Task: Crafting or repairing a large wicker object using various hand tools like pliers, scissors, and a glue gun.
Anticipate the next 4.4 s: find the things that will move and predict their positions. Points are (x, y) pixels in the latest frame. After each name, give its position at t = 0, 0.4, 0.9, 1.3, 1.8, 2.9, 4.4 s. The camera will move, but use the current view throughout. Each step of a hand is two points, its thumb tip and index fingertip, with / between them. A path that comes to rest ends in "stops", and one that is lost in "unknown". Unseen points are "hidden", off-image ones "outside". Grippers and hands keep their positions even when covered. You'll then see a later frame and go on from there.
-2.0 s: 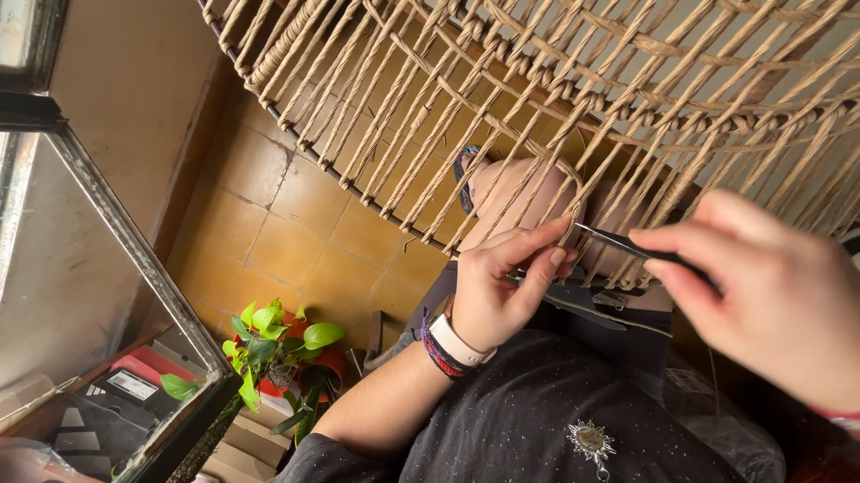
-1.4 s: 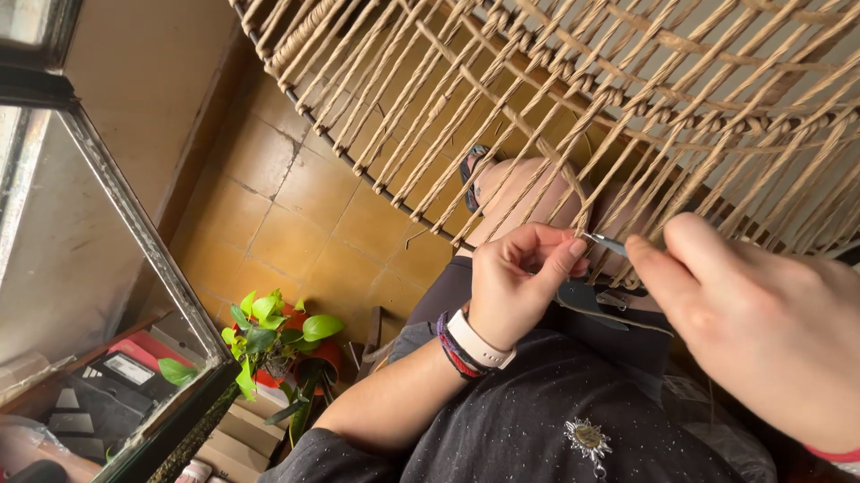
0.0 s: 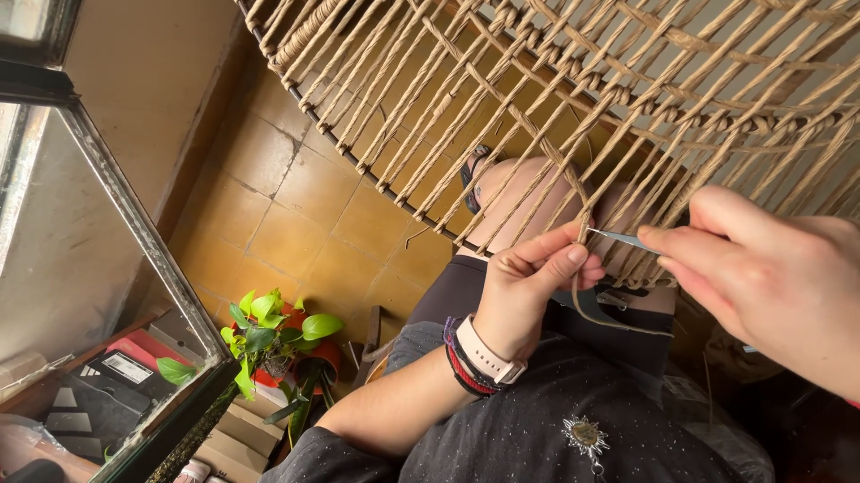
black tweezers: (634, 243) (657, 249) (659, 248) (632, 240) (622, 234) (650, 242) (822, 294)
left hand: (580, 259)/(585, 226) (587, 260)/(591, 233) (587, 259)/(593, 230) (586, 259)/(593, 229) (584, 259)/(589, 226) (586, 257)/(587, 222) (587, 253)/(586, 255)
right hand: (667, 260)/(647, 231) (673, 260)/(658, 234) (674, 265)/(654, 236) (687, 254)/(652, 237) (667, 260)/(648, 238) (665, 264)/(647, 231) (843, 325)/outside

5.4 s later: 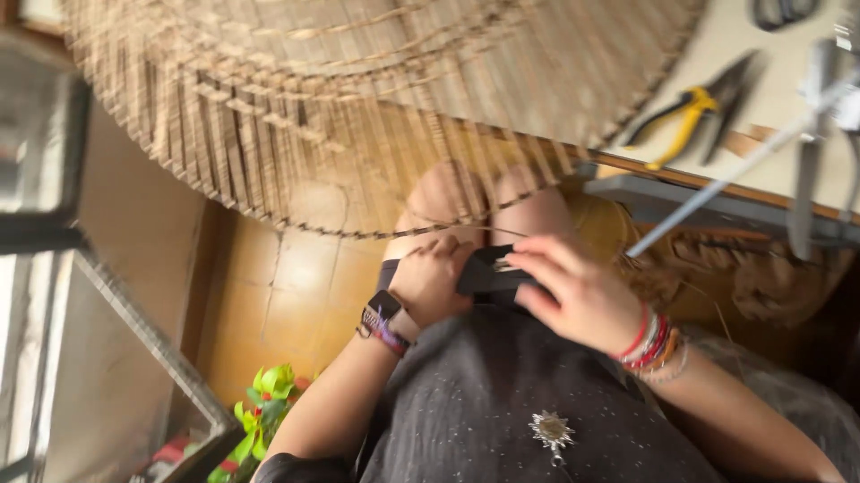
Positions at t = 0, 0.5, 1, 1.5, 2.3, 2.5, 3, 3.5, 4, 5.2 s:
gray plier stapler: (494, 272) (519, 230) (514, 221) (491, 219) (478, 222) (479, 222) (480, 221) (483, 224) (486, 224) (455, 273)
left hand: (465, 302)/(474, 248) (359, 222)/(378, 222) (356, 204)/(368, 215) (357, 203)/(365, 206) (351, 202)/(353, 201) (353, 201)/(356, 199) (354, 201)/(359, 199) (352, 199)/(359, 199) (355, 200)/(363, 202) (383, 170)/(395, 169)
right hand: (523, 285)/(511, 258) (527, 252)/(511, 211) (502, 248)/(499, 217) (478, 240)/(493, 221) (463, 241)/(472, 216) (465, 240)/(474, 217) (468, 239)/(476, 212) (476, 244)/(486, 218) (482, 251)/(484, 214) (475, 289)/(479, 249)

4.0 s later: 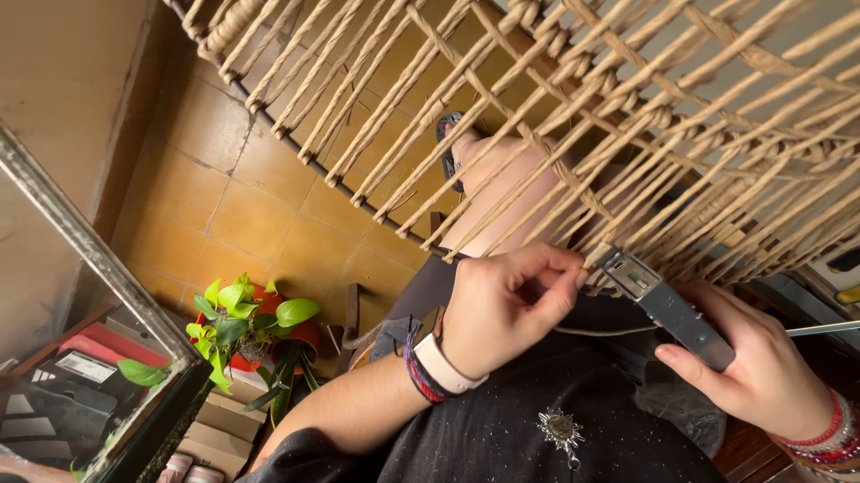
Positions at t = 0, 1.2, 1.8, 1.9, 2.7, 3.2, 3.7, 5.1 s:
gray plier stapler: (666, 309) (542, 286) (556, 288) stops
yellow and black needle-nose pliers: outside outside outside outside (655, 303) (662, 309) (675, 306) (687, 312)
left hand: (580, 279)/(581, 278) (628, 246)/(611, 222) (595, 250)/(594, 244) (599, 255)/(595, 246) (619, 263)/(611, 262) (623, 267)/(622, 261) (635, 264)/(629, 264) (625, 261)/(620, 262)
right hand: (662, 349)/(666, 294) (584, 341)/(615, 308) (824, 246)/outside (831, 255)/outside (686, 352)/(702, 306) (686, 362)/(705, 312) (714, 331)/(724, 307) (723, 347)/(738, 317)

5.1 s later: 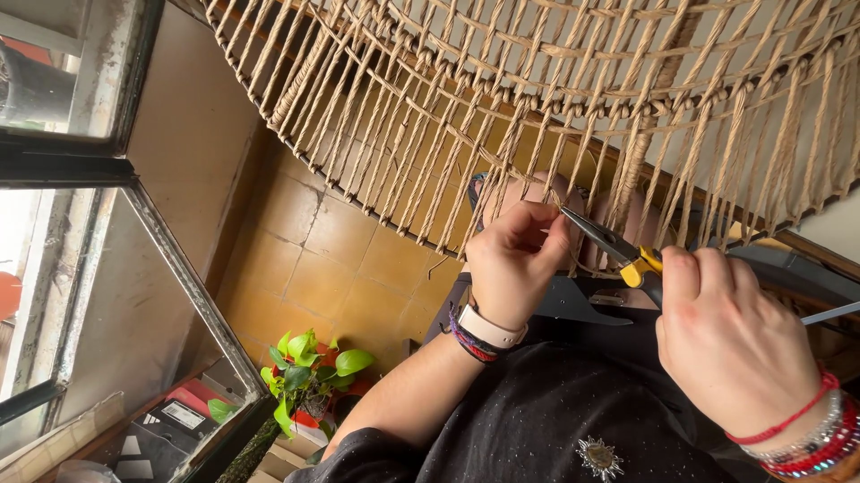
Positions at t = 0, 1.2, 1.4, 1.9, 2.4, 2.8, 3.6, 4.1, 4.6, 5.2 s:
gray plier stapler: (578, 302) (578, 302) (578, 302) (578, 302) (578, 302) (607, 311) (686, 262) (664, 283) (652, 311) (656, 315)
yellow and black needle-nose pliers: (637, 264) (645, 244) (642, 264) (752, 349) outside outside outside outside hidden hidden
left hand: (564, 221)/(560, 223) (558, 234)/(558, 214) (560, 235)/(558, 217) (603, 281)/(600, 284) (580, 327)/(620, 275) (631, 384)/(649, 310) (553, 222)/(552, 221) (534, 235)/(537, 236) (525, 226)/(523, 230) (525, 224)/(523, 229)
right hand: (680, 294)/(681, 262) (689, 247)/(673, 221) (682, 293)/(655, 276) (771, 384)/(742, 350) (830, 229)/outside (666, 395)/(714, 305) (691, 308)/(677, 272) (646, 297)/(642, 255) (614, 298)/(616, 263) (605, 295)/(609, 261)

